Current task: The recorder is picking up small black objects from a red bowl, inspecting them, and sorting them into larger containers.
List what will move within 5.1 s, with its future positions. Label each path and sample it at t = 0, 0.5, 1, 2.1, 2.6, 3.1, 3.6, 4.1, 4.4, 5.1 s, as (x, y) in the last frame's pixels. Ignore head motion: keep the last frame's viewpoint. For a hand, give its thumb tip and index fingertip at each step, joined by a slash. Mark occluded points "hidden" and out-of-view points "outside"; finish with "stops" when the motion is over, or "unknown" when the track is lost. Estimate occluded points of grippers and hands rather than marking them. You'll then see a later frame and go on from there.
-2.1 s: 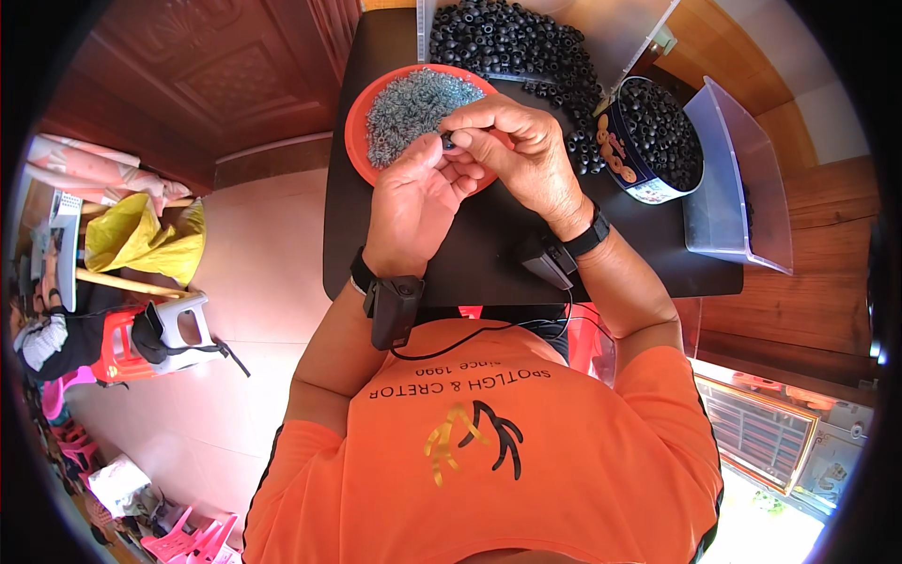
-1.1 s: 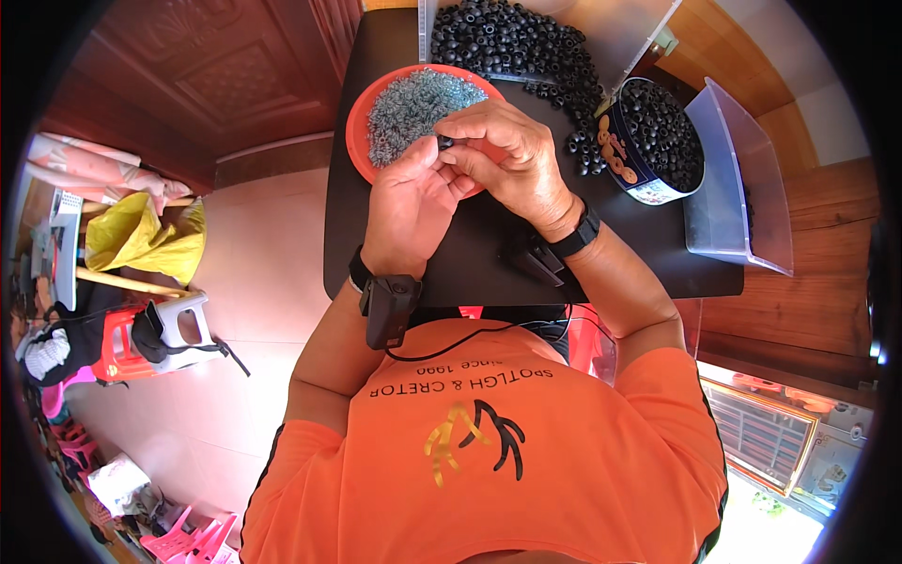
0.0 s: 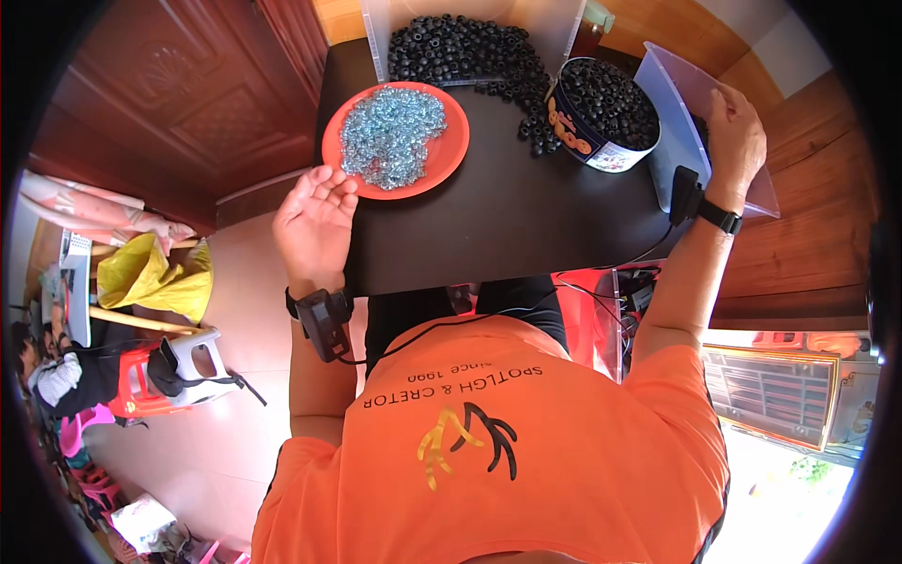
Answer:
small black plastic cap: hidden hidden hidden hidden (459, 87) (431, 111) (419, 106) (422, 110) (418, 111) (425, 115)
left hand: (304, 177)/(323, 173) (318, 200)/(336, 198) (322, 201)/(339, 201) (344, 94)/(374, 94) (402, 100)/(425, 104) (419, 106)/(437, 113) (405, 105)/(424, 112) (407, 105)/(428, 108) (404, 107)/(424, 111) (411, 113)/(423, 117)
right hand: (713, 88)/(720, 83) (465, 110)/(457, 90) (486, 104)/(477, 102) (463, 63)/(459, 47) (465, 96)/(461, 83) (442, 118)/(433, 99) (470, 101)/(463, 87) (429, 121)/(423, 101) (434, 117)/(428, 101) (446, 112)/(440, 106)

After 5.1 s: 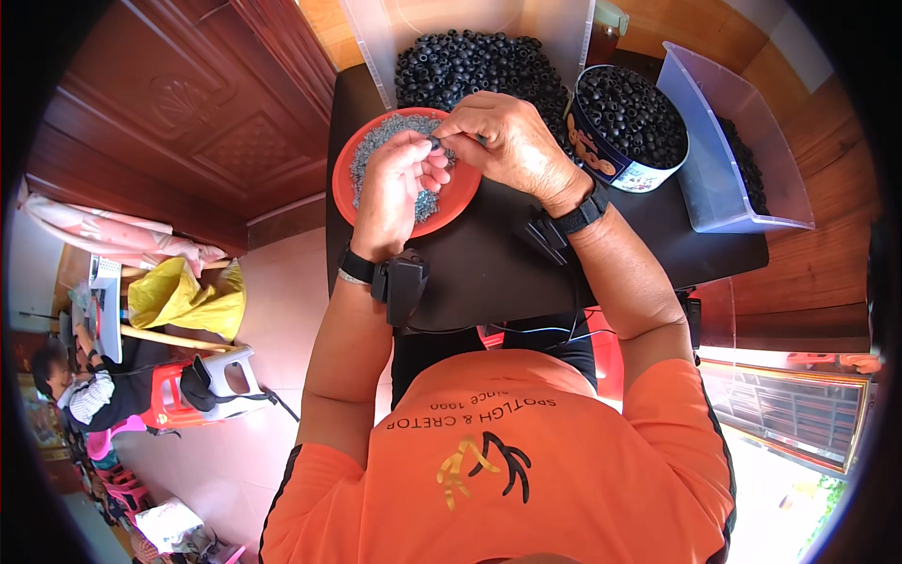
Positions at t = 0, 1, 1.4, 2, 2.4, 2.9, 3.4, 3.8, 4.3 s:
left hand: (419, 142)/(433, 145) (431, 146)/(443, 152) (425, 142)/(437, 148) (431, 146)/(441, 152) (427, 145)/(437, 146) (428, 145)/(440, 148) (441, 146)/(452, 152) (439, 144)/(449, 154) (427, 141)/(442, 151)

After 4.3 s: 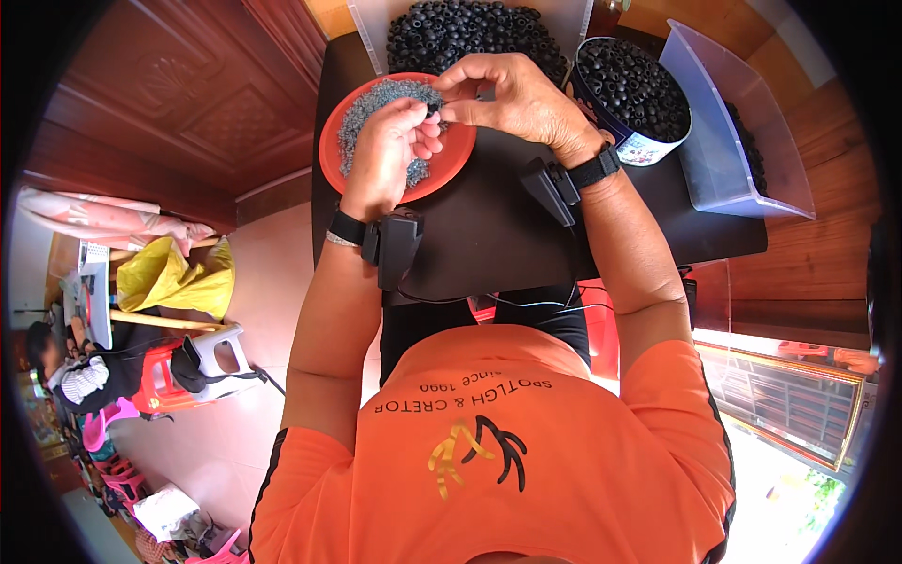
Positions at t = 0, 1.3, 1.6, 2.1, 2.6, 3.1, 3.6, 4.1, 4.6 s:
small black plastic cap: (431, 109) (361, 89) (365, 89) (370, 88) (438, 108) (415, 100) (432, 106) (417, 98) (424, 101)
small silver metal insert: hidden hidden hidden (431, 122) (445, 99) (428, 106) (438, 94) (434, 98) (435, 103)
left hand: (419, 104)/(434, 115) (347, 89)/(367, 89) (350, 87)/(371, 87) (355, 88)/(376, 89) (427, 101)/(441, 109) (397, 94)/(416, 104) (417, 97)/(432, 104) (405, 94)/(423, 104) (409, 93)/(424, 103)
right hand: (448, 108)/(447, 96) (445, 145)/(441, 139) (440, 142)/(433, 133) (440, 127)/(440, 120) (445, 100)/(442, 111) (435, 109)/(433, 107) (441, 93)/(447, 107) (439, 98)/(441, 107) (439, 109)/(439, 102)

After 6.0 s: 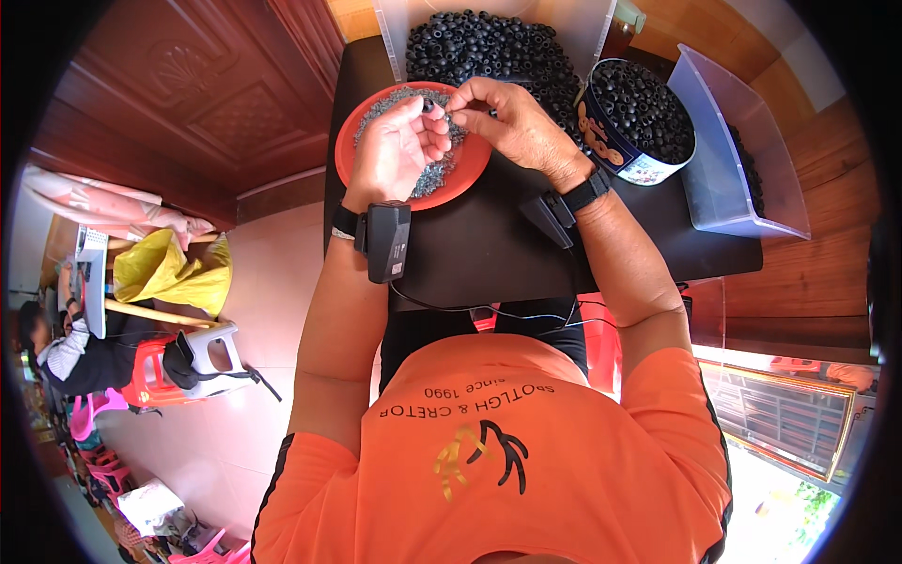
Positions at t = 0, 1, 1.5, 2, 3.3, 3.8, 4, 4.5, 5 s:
small black plastic cap: (427, 104) (439, 111) (424, 116) (399, 121) (465, 212) (475, 220) (476, 222) (476, 228) (476, 234)
small silver metal insert: hidden hidden hidden hidden (500, 169) (486, 207) (482, 215) (477, 225) hidden
left hand: (414, 98)/(433, 110) (427, 103)/(439, 106) (407, 109)/(428, 109) (387, 117)/(413, 121) (446, 207)/(476, 216) (454, 220)/(481, 226) (455, 221)/(481, 226) (454, 218)/(472, 224) (456, 224)/(475, 231)
right hand: (457, 116)/(455, 112) (455, 113)/(450, 99) (437, 127)/(425, 107) (514, 82)/(505, 60) (509, 159)/(491, 161) (495, 204)/(481, 202) (492, 212)/(480, 210) (477, 248)/(477, 217) (482, 245)/(481, 222)

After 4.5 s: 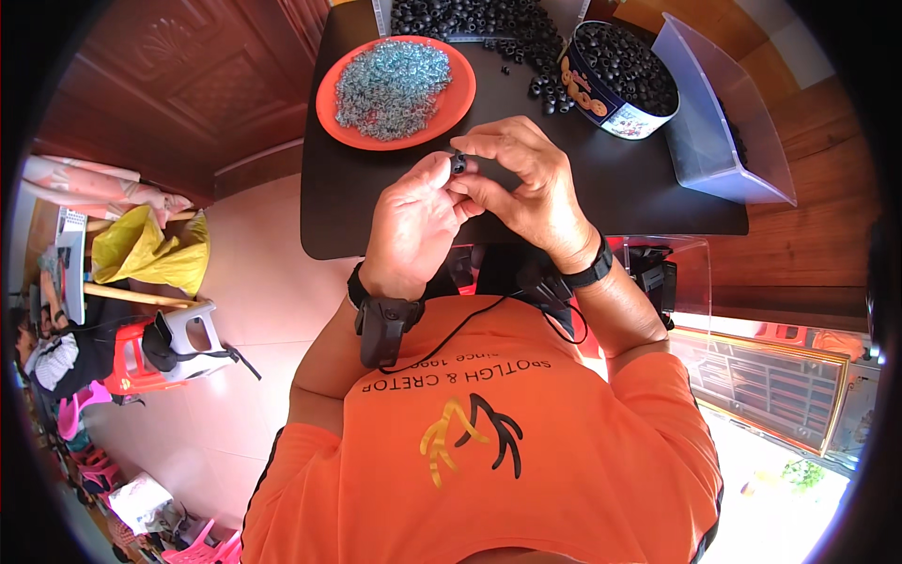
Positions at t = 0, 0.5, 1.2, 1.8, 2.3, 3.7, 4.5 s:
left hand: (435, 155)/(454, 161) (438, 159)/(457, 165) (441, 169)/(455, 181) (441, 170)/(453, 184) (443, 178)/(448, 187) (442, 170)/(453, 183) (400, 162)/(425, 169)
right hand: (459, 185)/(459, 150) (464, 183)/(464, 154) (475, 172)/(471, 162) (461, 196)/(468, 164) (465, 194)/(466, 170) (458, 194)/(468, 171) (726, 85)/(746, 69)

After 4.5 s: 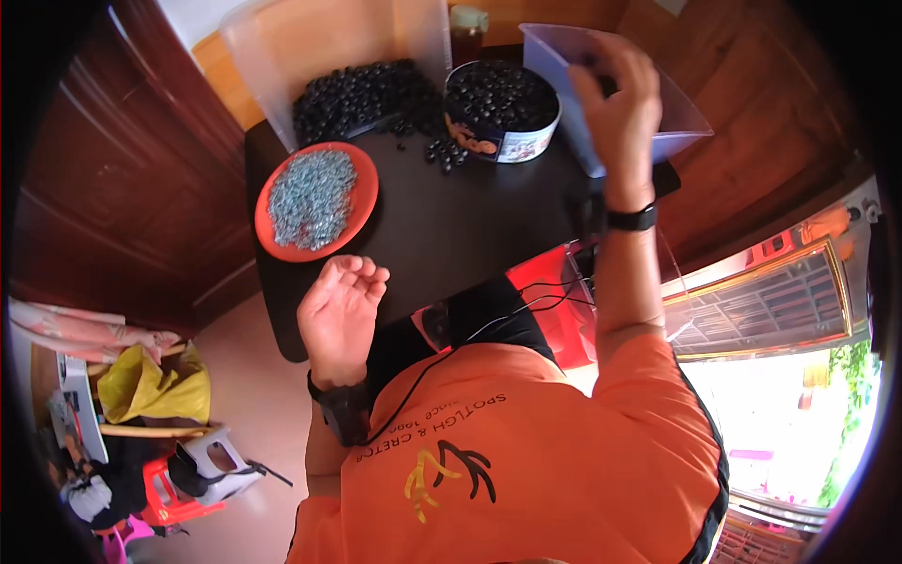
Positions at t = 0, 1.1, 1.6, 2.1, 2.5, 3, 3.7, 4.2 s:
small black plastic cap: hidden (390, 182) (376, 262) (376, 268) (370, 281) (359, 272) stops
left hand: (332, 267)/(353, 266) (344, 265)/(367, 258) (358, 264)/(377, 257) (356, 270)/(379, 263) (356, 282)/(380, 274) (344, 276)/(366, 271) unknown
right hand: (574, 69)/(583, 42) (406, 190)/(397, 174) (386, 275)/(380, 253) (380, 283)/(381, 261) (377, 296)/(376, 271) (363, 196)/(360, 187) (357, 203)/(358, 197) (345, 204)/(342, 200)

